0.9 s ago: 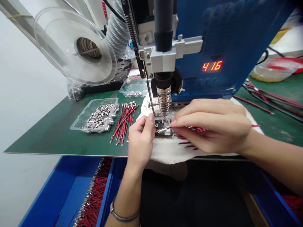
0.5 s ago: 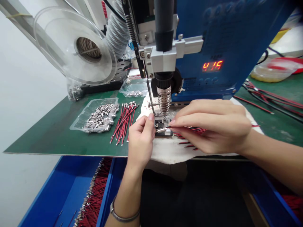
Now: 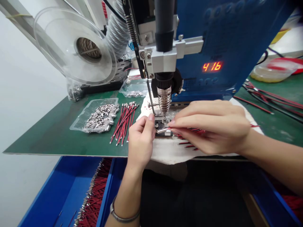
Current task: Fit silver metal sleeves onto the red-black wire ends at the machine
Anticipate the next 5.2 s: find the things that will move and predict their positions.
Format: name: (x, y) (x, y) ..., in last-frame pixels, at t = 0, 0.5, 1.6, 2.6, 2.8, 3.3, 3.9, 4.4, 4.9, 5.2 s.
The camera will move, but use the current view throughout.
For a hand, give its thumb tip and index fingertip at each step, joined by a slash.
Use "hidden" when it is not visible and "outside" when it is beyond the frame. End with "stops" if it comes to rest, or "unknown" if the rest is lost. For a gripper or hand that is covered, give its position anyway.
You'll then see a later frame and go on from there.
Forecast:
red-black wire with silver metal sleeve: (167, 129) (167, 128) (187, 134) (179, 138) (179, 146) (193, 156) (174, 124) (171, 118) (170, 116) (169, 115)
right hand: (174, 127)/(171, 133) (175, 126)/(173, 133) (183, 146)/(191, 147) (175, 139)/(177, 135) (175, 139)/(176, 135) (176, 147)/(186, 149) (174, 123)/(171, 126) (174, 117)/(170, 121) (175, 115)/(171, 120) (177, 114)/(176, 120)

